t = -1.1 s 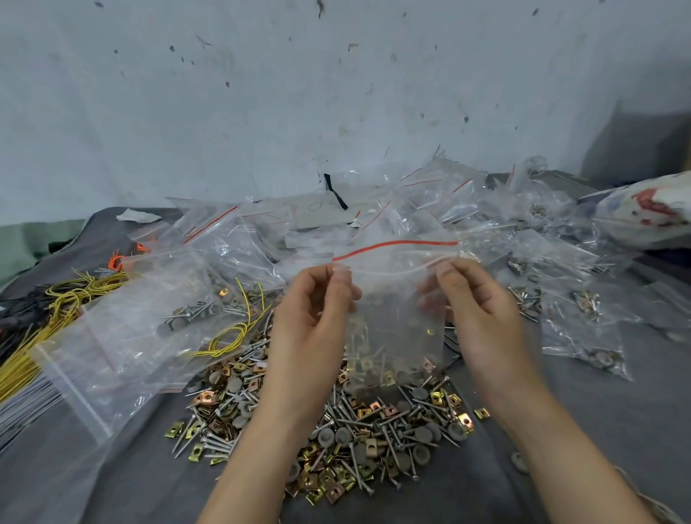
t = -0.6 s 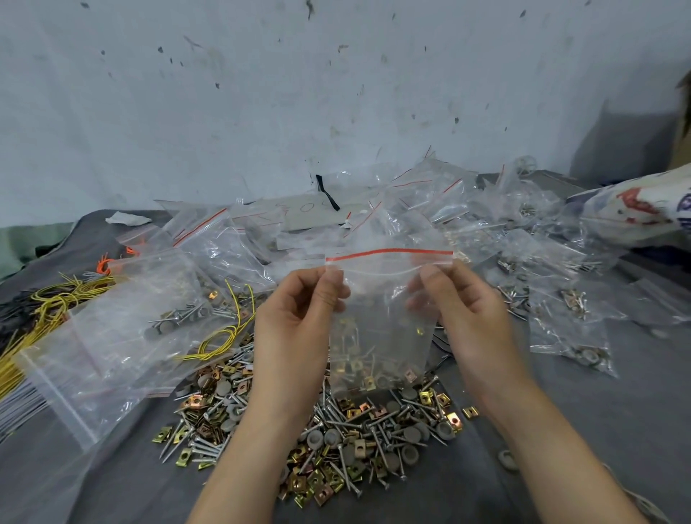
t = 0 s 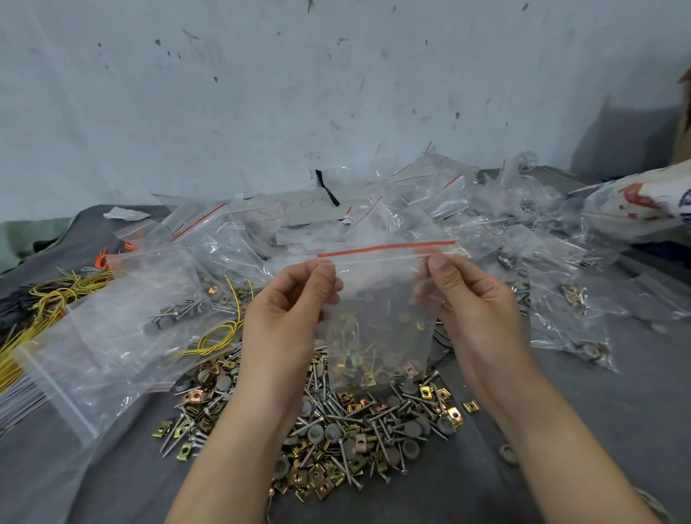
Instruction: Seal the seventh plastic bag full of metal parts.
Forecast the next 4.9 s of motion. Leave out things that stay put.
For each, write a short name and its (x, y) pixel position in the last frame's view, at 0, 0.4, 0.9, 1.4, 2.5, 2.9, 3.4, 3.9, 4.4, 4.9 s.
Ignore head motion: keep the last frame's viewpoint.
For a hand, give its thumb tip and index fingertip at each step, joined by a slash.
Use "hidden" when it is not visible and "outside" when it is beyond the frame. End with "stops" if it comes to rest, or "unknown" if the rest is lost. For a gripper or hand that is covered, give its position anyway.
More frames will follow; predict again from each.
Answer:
clear zip bag of metal parts with red strip: (380, 314) (382, 318) (380, 322) (378, 322) (378, 329) (379, 330) (380, 326) stops
left hand: (328, 270)/(335, 271) (333, 270)/(337, 274) (341, 273)/(348, 281) (338, 271)/(348, 293) (370, 283)/(382, 293) (373, 286)/(382, 287) (369, 281)/(376, 286) (367, 279)/(374, 285) (365, 277)/(370, 286) (363, 277)/(326, 234)
right hand: (433, 262)/(413, 263) (415, 266)/(396, 265) (412, 267)/(393, 269) (408, 270)/(388, 271) (384, 287)/(373, 283) (384, 284)/(375, 289) (397, 275)/(387, 286) (408, 266)/(401, 284) (425, 266)/(416, 274) (429, 256)/(420, 267)

